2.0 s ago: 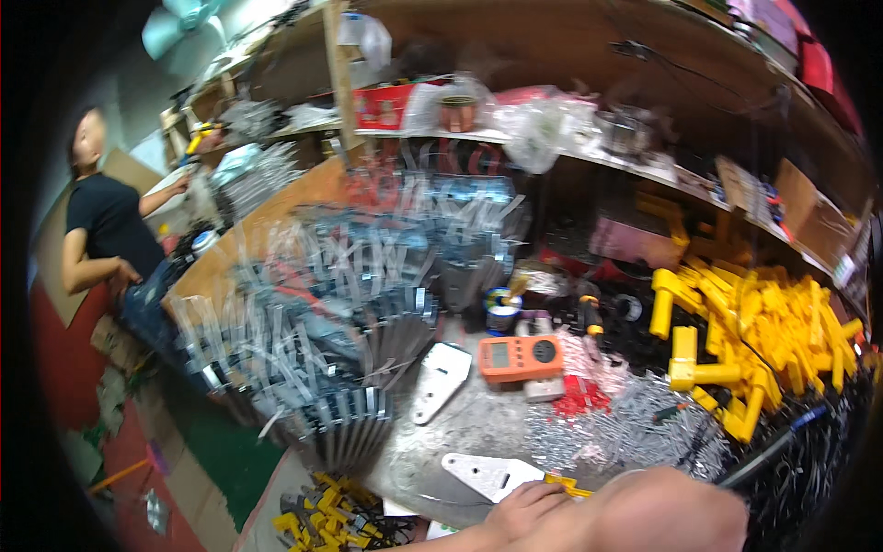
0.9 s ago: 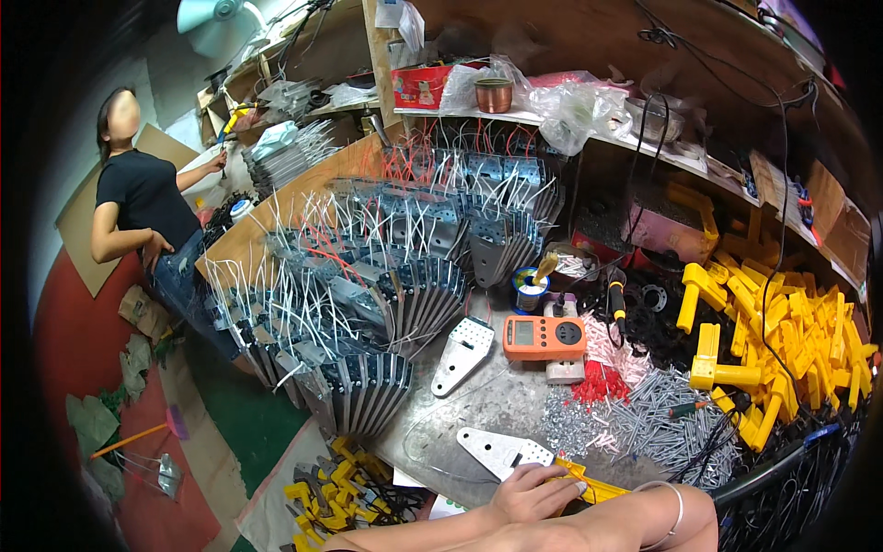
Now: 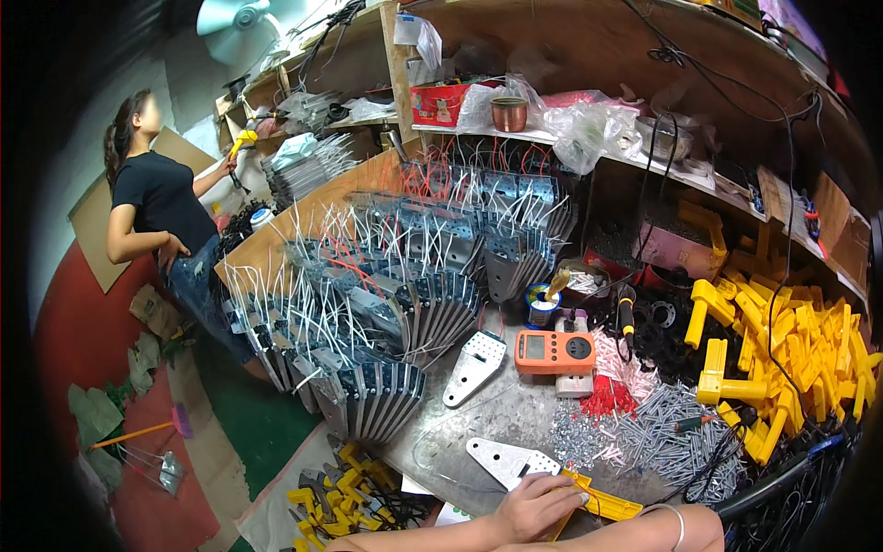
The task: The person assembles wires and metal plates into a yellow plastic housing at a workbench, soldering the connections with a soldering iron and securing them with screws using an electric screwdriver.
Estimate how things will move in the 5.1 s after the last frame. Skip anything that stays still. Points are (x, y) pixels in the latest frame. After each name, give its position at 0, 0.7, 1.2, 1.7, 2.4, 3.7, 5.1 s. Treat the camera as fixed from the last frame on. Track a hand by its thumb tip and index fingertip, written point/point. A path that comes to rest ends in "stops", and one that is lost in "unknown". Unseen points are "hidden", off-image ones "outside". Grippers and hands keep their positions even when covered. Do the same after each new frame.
black power cord: (717, 462) (717, 462) (717, 462) (717, 462) (717, 462) hidden (693, 467)
left hand: (569, 512)/(583, 492) (575, 506)/(590, 496) (574, 505)/(589, 495) (555, 525)/(572, 499) (568, 519)/(578, 505) (580, 524)/(594, 510) (552, 508)/(574, 493)
right hand: outside outside outside outside outside (606, 538)/(616, 506) (587, 514)/(595, 513)

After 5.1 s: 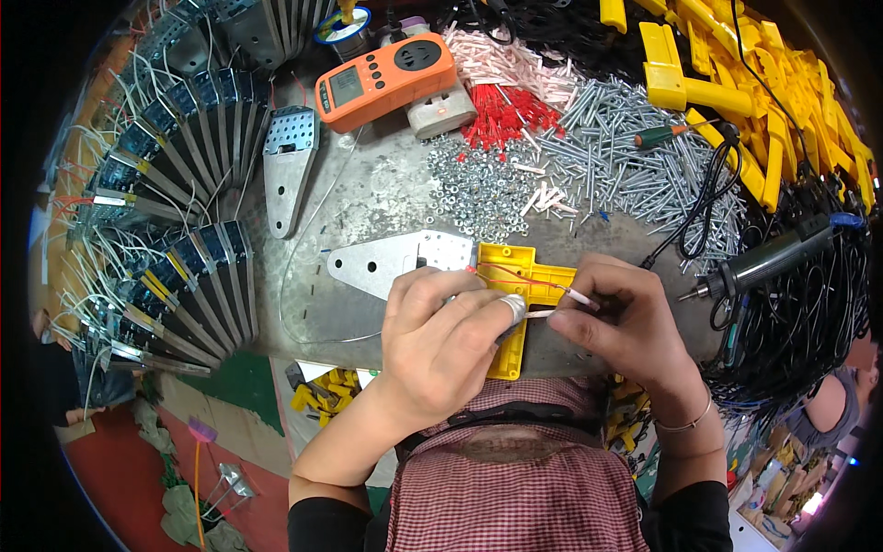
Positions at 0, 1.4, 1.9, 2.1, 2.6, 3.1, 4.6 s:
yellow housing half with metal heating plate: (483, 269) (490, 270) (502, 328) (514, 343) (497, 281) (499, 288) (467, 248)
black power cord: (694, 214) (697, 213) (691, 219) (693, 220) (670, 246) (670, 246) hidden
left hand: (491, 329)/(512, 302) (489, 325)/(515, 294) (473, 303)/(503, 280) (499, 315)/(521, 300) (478, 319)/(486, 308) (483, 309)/(493, 294) (523, 356)/(512, 248)
right hand: (550, 321)/(562, 312) (544, 318)/(554, 320) (539, 341)/(552, 327) (539, 342)/(548, 322) (663, 145)/(641, 116) (763, 202)/(699, 278) (669, 111)/(661, 95)

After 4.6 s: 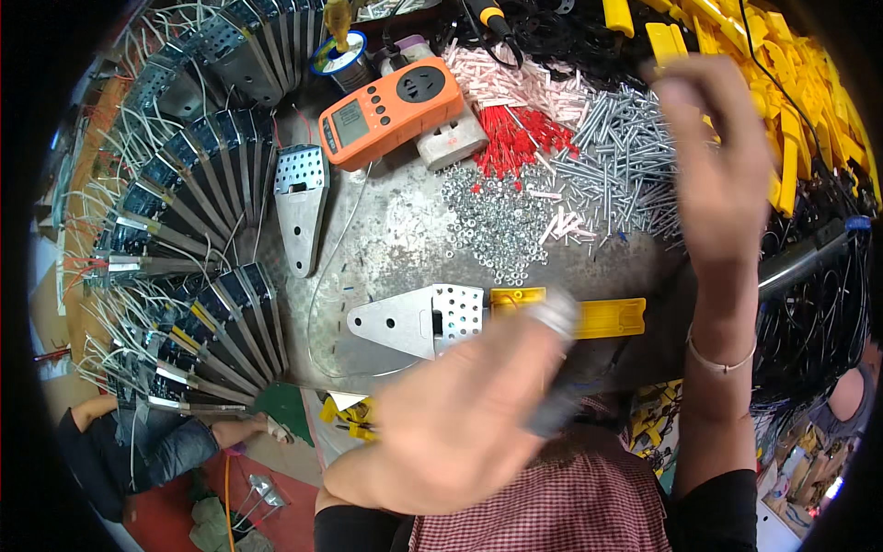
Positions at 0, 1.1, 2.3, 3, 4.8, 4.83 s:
black power cord: hidden (698, 228) (697, 247) (653, 284) stops
left hand: (545, 402)/(533, 305) (533, 391)/(541, 354) (529, 347)/(558, 312) (515, 368)/(540, 320) (523, 363)/(543, 325) (523, 364)/(543, 326)
right hand: (684, 144)/(676, 127) (538, 333)/(517, 317) (630, 328)/(648, 308) (680, 203)/(682, 176) (729, 216)/(729, 195) (725, 222)/(717, 196)

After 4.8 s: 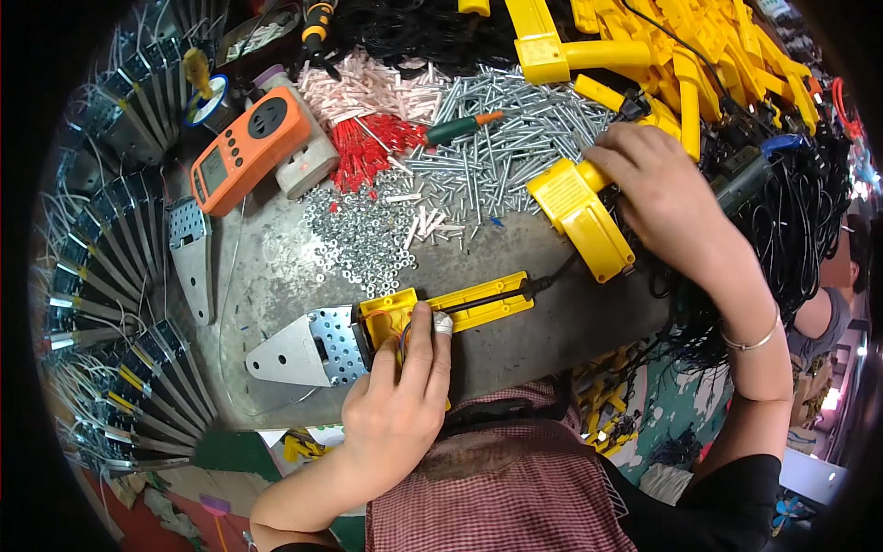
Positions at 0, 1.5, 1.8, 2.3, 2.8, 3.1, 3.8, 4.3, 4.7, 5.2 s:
yellow plastic housing cover: (586, 204) (628, 275) (586, 277) (424, 337) (418, 331) (419, 329) (428, 327) (417, 328) stops
left hand: (423, 374)/(433, 333) (441, 375)/(458, 323) (442, 373)/(448, 328) (424, 435)/(423, 422) (454, 419)/(449, 376) (433, 416)/(445, 367) (452, 410)/(458, 363) (454, 402)/(467, 369) (464, 410)/(474, 369) (450, 414)/(458, 378)
right hand: (623, 183)/(608, 157) (548, 265)/(544, 231) (508, 278)/(503, 253) (469, 338)/(441, 295) (451, 276)/(467, 278) (453, 278)/(469, 274) (460, 195)/(457, 179) (401, 296)/(401, 281) (417, 299)/(406, 288) (507, 285)/(501, 267)

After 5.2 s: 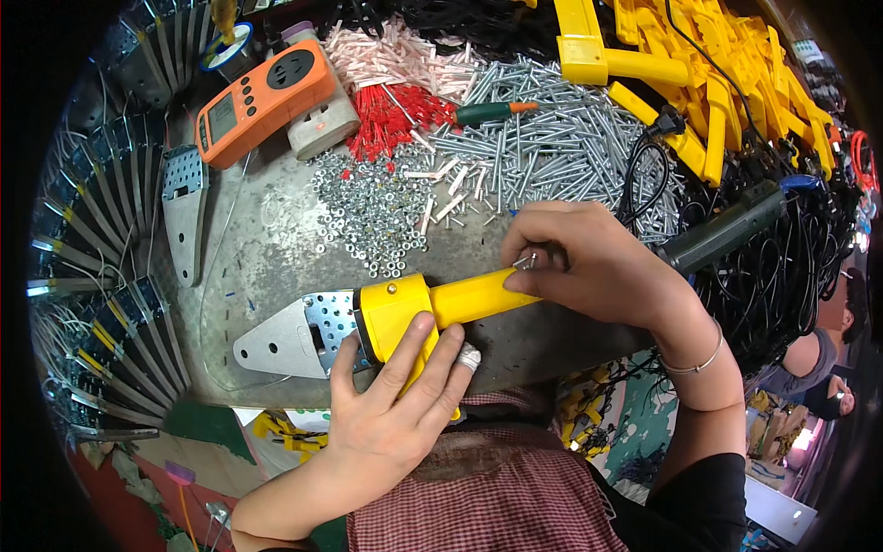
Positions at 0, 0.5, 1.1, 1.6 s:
right hand: (520, 278)/(517, 259) (545, 270)/(534, 257) (569, 299)/(544, 276) (522, 319)/(535, 292)

